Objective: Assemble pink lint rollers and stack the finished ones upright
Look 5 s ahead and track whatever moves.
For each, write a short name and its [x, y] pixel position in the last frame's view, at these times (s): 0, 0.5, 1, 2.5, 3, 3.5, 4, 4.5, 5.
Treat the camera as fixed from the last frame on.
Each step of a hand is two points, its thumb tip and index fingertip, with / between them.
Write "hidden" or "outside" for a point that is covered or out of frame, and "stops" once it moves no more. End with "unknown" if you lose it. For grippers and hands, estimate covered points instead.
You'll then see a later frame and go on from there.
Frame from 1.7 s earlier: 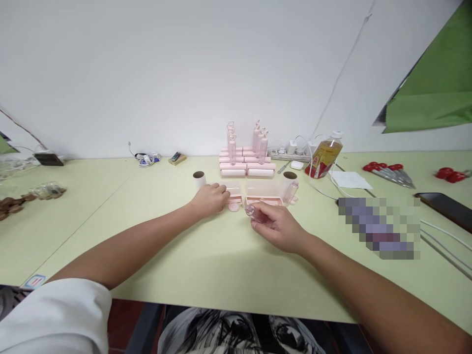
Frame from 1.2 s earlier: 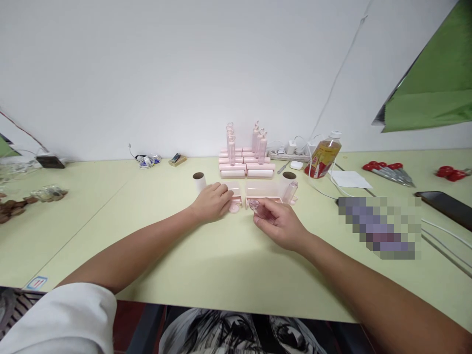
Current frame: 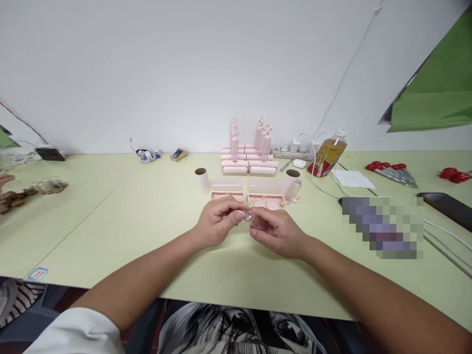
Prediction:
clear pink roller handle: [249, 215] [249, 214] [248, 209] [246, 208] [244, 212] [244, 211] [243, 213] [243, 211] [238, 205]
left hand: [243, 214]/[250, 213] [241, 212]/[250, 211] [242, 209]/[239, 209] [238, 206]/[238, 206] [237, 210]/[238, 208] [238, 215]/[239, 203] [237, 209]/[237, 208] [239, 210]/[238, 205] [233, 199]/[229, 196]
right hand: [252, 231]/[244, 219] [252, 230]/[242, 216] [251, 220]/[244, 203] [254, 220]/[242, 205] [252, 224]/[242, 207] [250, 225]/[240, 207] [251, 226]/[241, 209] [249, 225]/[239, 206] [249, 216]/[243, 215]

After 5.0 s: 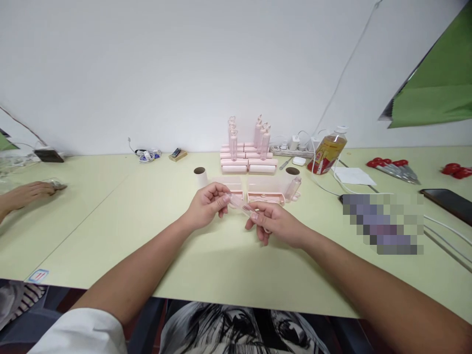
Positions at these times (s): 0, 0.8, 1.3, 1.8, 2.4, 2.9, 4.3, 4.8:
clear pink roller handle: [237, 204] [243, 216] [241, 221] [224, 197] [198, 179] [203, 180] [204, 187] [204, 187]
small pink handle cap with loop: hidden [253, 214] [256, 216] [271, 201] [265, 203] [255, 209] [194, 169] [197, 198]
left hand: [233, 197]/[229, 195] [248, 221]/[246, 213] [254, 226]/[255, 222] [235, 206]/[232, 191] [211, 183]/[207, 162] [209, 183]/[201, 174] [197, 172]/[196, 176] [196, 198]/[192, 197]
right hand: [249, 215]/[243, 214] [248, 214]/[263, 227] [249, 220]/[260, 228] [262, 202]/[273, 215] [258, 202]/[266, 214] [253, 208]/[263, 216] [250, 220]/[249, 216] [249, 222]/[248, 221]

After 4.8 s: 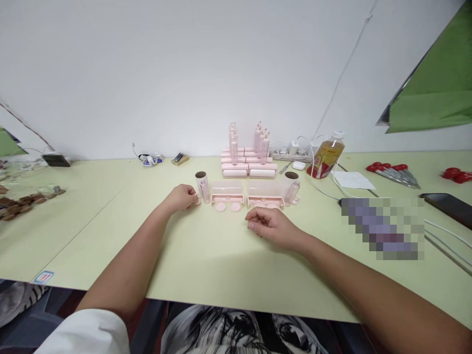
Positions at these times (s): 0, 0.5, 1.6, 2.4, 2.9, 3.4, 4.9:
white adhesive paper roll: [201, 183] [201, 183] [201, 183] [189, 167] [268, 211] [257, 214] [253, 212]
left hand: [197, 202]/[194, 200] [181, 185]/[181, 182] [190, 191]/[185, 182] [178, 167]/[175, 169] [247, 216]/[240, 222] [227, 209]/[228, 213] [234, 222]/[236, 222]
right hand: [249, 226]/[248, 225] [253, 238]/[252, 241] [250, 237]/[245, 235] [250, 237]/[244, 235] [257, 221]/[256, 204] [250, 227]/[245, 211] [247, 224]/[244, 208]

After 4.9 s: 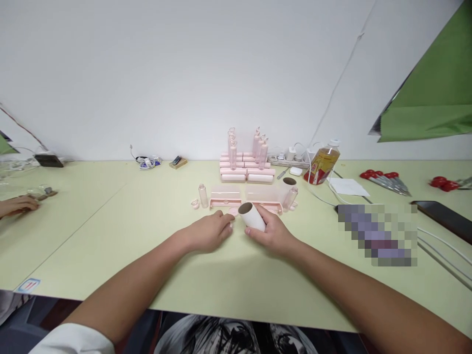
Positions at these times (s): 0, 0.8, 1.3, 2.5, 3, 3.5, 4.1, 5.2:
white adhesive paper roll: [252, 218] [250, 221] [249, 223] [255, 220] [260, 218] [265, 217] [258, 219] [248, 215]
round pink end disc: hidden [230, 213] [231, 210] [249, 207] [257, 203] [266, 197] [265, 200] [270, 221]
round pink end disc: [233, 211] [233, 211] [233, 211] [233, 211] [234, 216] [235, 219] [235, 224] [225, 209]
left hand: [233, 228]/[234, 227] [232, 217]/[229, 222] [235, 210]/[227, 210] [228, 214]/[232, 205] [236, 223]/[233, 228] [241, 218]/[237, 225] [241, 224]/[231, 222] [224, 200]/[228, 201]
right hand: [246, 230]/[242, 213] [245, 233]/[243, 220] [244, 235]/[239, 217] [247, 224]/[244, 211] [253, 220]/[254, 212] [261, 212]/[265, 193] [258, 214]/[263, 200] [250, 223]/[261, 215]

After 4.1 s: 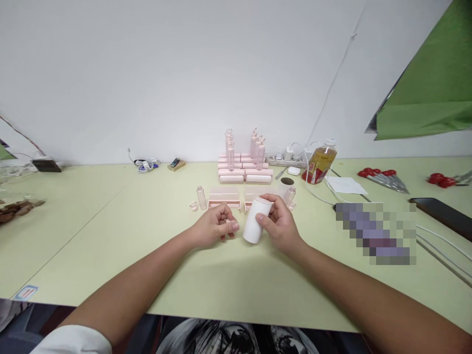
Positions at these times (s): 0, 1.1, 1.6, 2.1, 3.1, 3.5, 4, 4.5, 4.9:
white adhesive paper roll: [257, 220] [247, 216] [246, 219] [250, 213] [252, 220] [243, 234] [244, 235] [252, 250] [253, 253]
round pink end disc: [263, 201] [268, 222] hidden hidden [262, 203] [249, 214] hidden hidden hidden
round pink end disc: [234, 225] [223, 211] [226, 210] [233, 201] hidden hidden hidden hidden hidden
pink roller housing: [224, 205] [224, 205] [224, 205] [224, 205] [223, 240] [229, 235] [234, 238] [246, 261] [246, 265]
left hand: [240, 225]/[229, 224] [222, 201]/[226, 202] [224, 204]/[224, 196] [222, 208]/[225, 193] [228, 232]/[230, 213] [226, 224]/[232, 212] [234, 212]/[235, 216] [236, 239]/[246, 232] [225, 243]/[236, 243]
right hand: [256, 215]/[261, 201] [249, 224]/[259, 216] [245, 230]/[255, 221] [251, 221]/[257, 211] [256, 206]/[257, 203] [244, 216]/[244, 217] [237, 234]/[240, 214] [243, 256]/[231, 221] [250, 265]/[230, 232]

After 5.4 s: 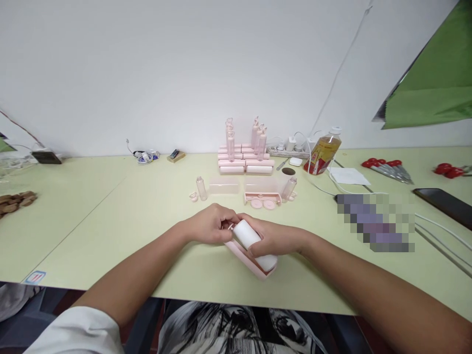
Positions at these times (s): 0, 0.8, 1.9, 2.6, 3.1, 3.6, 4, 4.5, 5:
clear pink roller handle: [201, 188] [201, 188] [201, 184] [234, 215] [233, 215] [234, 219] [233, 219] [229, 211] [235, 217]
white adhesive paper roll: [254, 245] [252, 235] [262, 217] [269, 213] [264, 215] [263, 219] [264, 220] [270, 211] [268, 216]
pink roller housing: [248, 254] [243, 241] [252, 219] [259, 214] [255, 216] [254, 220] [254, 220] [259, 211] [257, 217]
left hand: [227, 235]/[239, 233] [244, 227]/[243, 218] [201, 187]/[196, 177] [240, 225]/[238, 215] [238, 220]/[238, 213] [239, 223]/[239, 216] [239, 223]/[238, 216] [234, 217]/[233, 207] [240, 222]/[239, 212]
right hand: [251, 255]/[229, 226] [248, 250]/[235, 202] [250, 210]/[250, 195] [258, 200]/[257, 192] [253, 203]/[256, 194] [252, 206]/[254, 200] [252, 206]/[254, 200] [259, 198]/[261, 194] [258, 203]/[258, 195]

